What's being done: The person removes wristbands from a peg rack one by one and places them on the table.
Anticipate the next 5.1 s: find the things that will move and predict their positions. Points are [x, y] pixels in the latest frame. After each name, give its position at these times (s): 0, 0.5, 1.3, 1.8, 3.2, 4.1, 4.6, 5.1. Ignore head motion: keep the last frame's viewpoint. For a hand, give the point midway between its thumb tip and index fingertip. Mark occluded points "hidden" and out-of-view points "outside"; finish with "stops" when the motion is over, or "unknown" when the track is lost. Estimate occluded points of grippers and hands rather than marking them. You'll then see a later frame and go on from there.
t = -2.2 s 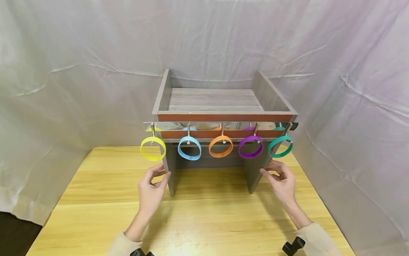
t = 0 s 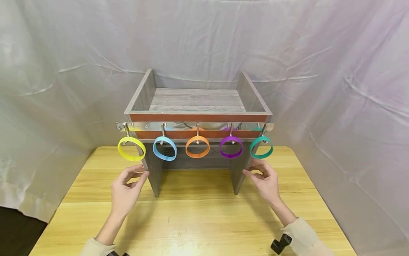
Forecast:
yellow wristband: [131, 149] [131, 149] [129, 149] [131, 150] [117, 157] [118, 158] [122, 174] [128, 192]
left hand: [147, 170] [127, 162] [125, 141] [123, 147] [106, 155] [107, 157] [113, 165] [122, 183]

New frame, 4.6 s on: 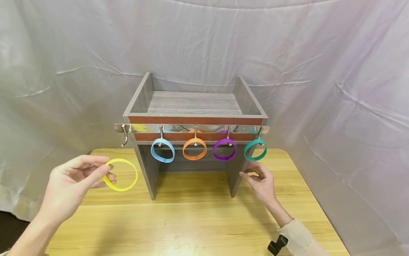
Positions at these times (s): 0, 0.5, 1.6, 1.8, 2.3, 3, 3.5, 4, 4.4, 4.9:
yellow wristband: [120, 175] [126, 193] [136, 218] [137, 221] [142, 228] [142, 227] [139, 226] [135, 226] stops
left hand: [111, 167] [120, 184] [132, 208] [134, 211] [139, 217] [140, 217] [137, 218] [129, 216] [129, 201] [125, 182]

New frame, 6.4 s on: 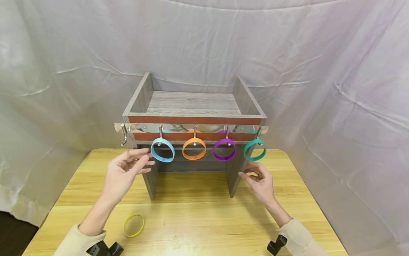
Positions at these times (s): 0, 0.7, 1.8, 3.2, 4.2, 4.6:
light blue wristband: [162, 150] [164, 151] [161, 151] [157, 154] [159, 180] [161, 191]
left hand: [151, 155] [159, 156] [153, 155] [148, 156] [150, 179] [153, 190]

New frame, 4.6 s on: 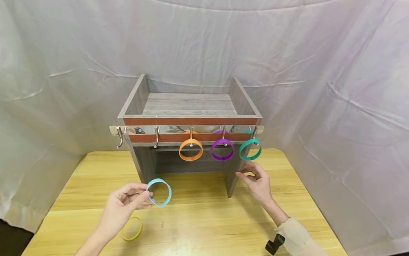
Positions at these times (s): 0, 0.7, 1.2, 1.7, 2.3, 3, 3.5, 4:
light blue wristband: [158, 193] [166, 209] [169, 221] [168, 225] stops
left hand: [150, 192] [161, 208] [163, 218] [163, 223] [161, 224] [156, 222] [151, 201] [151, 187]

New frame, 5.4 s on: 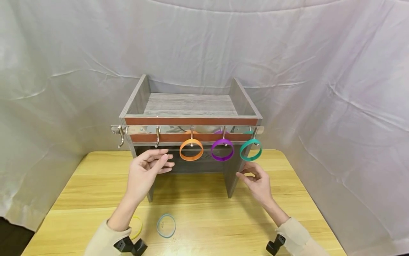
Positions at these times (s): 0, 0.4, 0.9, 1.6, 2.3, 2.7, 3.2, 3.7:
left hand: [170, 155] [176, 153] [184, 154] [187, 156] [186, 156] stops

